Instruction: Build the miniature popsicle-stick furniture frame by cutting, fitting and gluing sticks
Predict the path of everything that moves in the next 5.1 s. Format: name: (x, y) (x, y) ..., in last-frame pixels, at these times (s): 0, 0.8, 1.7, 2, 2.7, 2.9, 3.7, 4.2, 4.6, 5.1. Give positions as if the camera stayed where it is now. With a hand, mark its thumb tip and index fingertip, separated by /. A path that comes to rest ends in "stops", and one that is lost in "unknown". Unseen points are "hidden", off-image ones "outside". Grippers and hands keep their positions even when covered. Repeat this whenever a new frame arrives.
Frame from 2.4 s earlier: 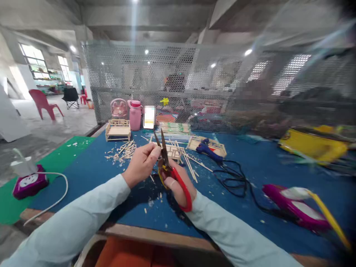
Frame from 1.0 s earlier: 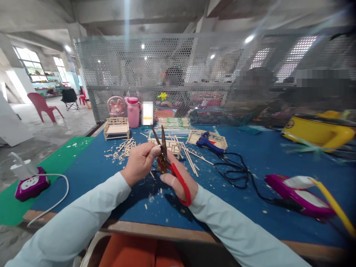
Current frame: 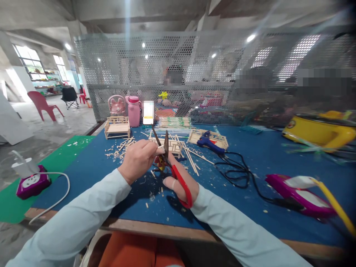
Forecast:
scissors with red and yellow handles: (166, 162) (169, 162) (189, 151) (202, 154) (214, 170) stops
small thin wooden stick: (160, 150) (161, 150) (166, 155) (157, 148) (163, 152) (157, 147) (158, 143) (160, 143) stops
left hand: (160, 148)/(154, 155) (160, 149)/(155, 156) (169, 158)/(169, 155) (161, 147)/(160, 157) (163, 152)/(161, 156) (157, 146)/(156, 148) (158, 144)/(157, 131) (161, 143)/(159, 133) stops
right hand: (165, 179)/(153, 155) (167, 175)/(158, 164) (169, 152)/(173, 143) (190, 154)/(199, 146) (166, 155)/(166, 157) (158, 151)/(159, 154) (161, 145)/(159, 142) (161, 145)/(158, 142) (167, 145)/(164, 143) (167, 146)/(163, 142)

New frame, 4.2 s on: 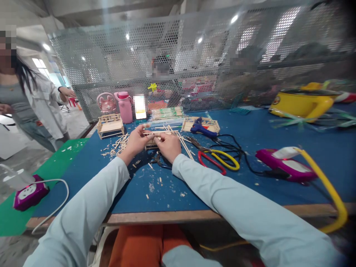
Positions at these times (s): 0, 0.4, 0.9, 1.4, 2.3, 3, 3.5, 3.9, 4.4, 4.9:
left hand: (155, 135)/(152, 126) (156, 136)/(152, 126) (155, 136)/(152, 126) (155, 137)/(152, 126) (150, 141)/(148, 123) (147, 142)/(143, 126) (151, 140)/(151, 142) (154, 138)/(150, 139) (156, 140)/(146, 119) (154, 138)/(147, 120)
right hand: (155, 137)/(153, 135) (161, 137)/(158, 135) (161, 137)/(157, 135) (157, 138)/(152, 135) (153, 135)/(149, 128) (155, 135)/(149, 128) (155, 135)/(149, 128) (155, 135)/(149, 128) (153, 135)/(149, 128) (160, 128)/(155, 128)

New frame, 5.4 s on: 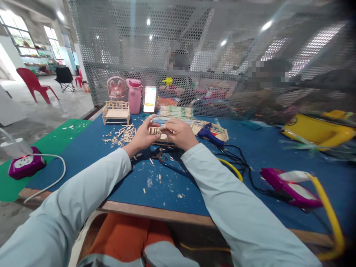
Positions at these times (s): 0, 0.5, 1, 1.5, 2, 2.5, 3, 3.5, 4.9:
scissors with red and yellow handles: (222, 162) (222, 162) (211, 158) (219, 153) (178, 129) (176, 147) (180, 148) (177, 148) (179, 150)
small thin wooden stick: (157, 128) (162, 131) (160, 137) (160, 137) (158, 132) (162, 126) (166, 130) (168, 130) (167, 133)
left hand: (158, 137)/(156, 116) (164, 133)/(166, 129) (165, 138)/(167, 137) (163, 135)/(163, 145) (161, 130)/(157, 145) (165, 128)/(161, 139) (167, 129)/(163, 141) (170, 128)/(164, 141) (168, 135)/(165, 140)
right hand: (162, 130)/(160, 133) (162, 131)/(161, 134) (213, 165)/(214, 158) (226, 167)/(222, 153) (172, 145)/(170, 131) (165, 153)/(159, 144) (170, 153)/(159, 142) (169, 149)/(160, 152) (172, 156)/(160, 146)

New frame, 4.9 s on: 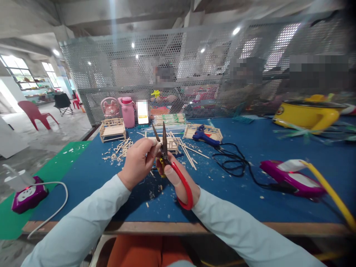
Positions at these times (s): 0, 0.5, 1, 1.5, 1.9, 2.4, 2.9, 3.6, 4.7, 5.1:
scissors with red and yellow handles: (166, 161) (167, 161) (166, 161) (164, 160) (168, 163) (183, 148) (185, 146) (188, 146) (164, 161) (167, 161)
small thin wooden stick: (158, 145) (159, 147) (158, 146) (157, 146) (160, 149) (166, 154) (166, 151) (166, 154) (158, 145) (159, 147)
left hand: (159, 146)/(157, 151) (157, 148)/(158, 151) (157, 145)/(155, 154) (158, 145)/(155, 156) (160, 149)/(157, 158) (168, 159)/(164, 163) (170, 156)/(175, 158) (168, 151)/(169, 165) (159, 145)/(155, 155) (160, 146)/(157, 156)
right hand: (164, 166)/(154, 157) (163, 163)/(156, 163) (159, 164)/(155, 159) (158, 166)/(154, 157) (165, 173)/(155, 162) (172, 150)/(170, 147) (168, 150)/(172, 143) (170, 152)/(175, 143) (163, 169)/(153, 159) (158, 165)/(156, 166)

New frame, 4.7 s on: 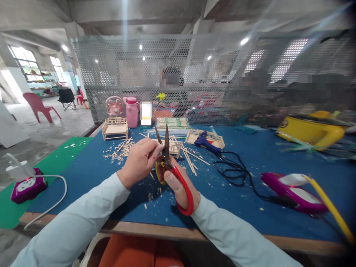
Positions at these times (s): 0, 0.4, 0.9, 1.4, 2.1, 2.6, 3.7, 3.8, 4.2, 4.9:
scissors with red and yellow handles: (167, 163) (169, 164) (168, 165) (167, 166) (168, 166) (171, 165) (211, 177) (210, 187) (210, 187) hidden
small thin wooden stick: (161, 148) (163, 149) (162, 149) (161, 151) (160, 149) (159, 146) (163, 156) (162, 156) (161, 152) (157, 142)
left hand: (162, 147)/(157, 157) (163, 148)/(159, 158) (162, 149)/(159, 158) (162, 151)/(156, 162) (161, 150)/(158, 157) (160, 146)/(158, 159) (166, 152)/(164, 161) (166, 152)/(165, 161) (164, 149)/(161, 160) (159, 150)/(157, 127)
right hand: (165, 172)/(155, 160) (160, 167)/(158, 167) (162, 170)/(160, 168) (161, 173)/(155, 161) (160, 173)/(157, 165) (166, 170)/(160, 167) (210, 170)/(204, 163) (189, 161)/(184, 157) (162, 152)/(162, 153) (160, 142)/(158, 145)

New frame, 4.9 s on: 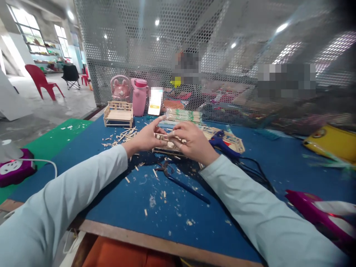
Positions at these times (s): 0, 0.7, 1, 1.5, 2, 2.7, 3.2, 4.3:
right hand: (170, 137)/(167, 139) (178, 141)/(171, 127) (171, 139)/(167, 126) (170, 138)/(166, 127) (169, 137)/(168, 126) (169, 138)/(168, 127) (170, 137)/(169, 129) (169, 138)/(165, 129)

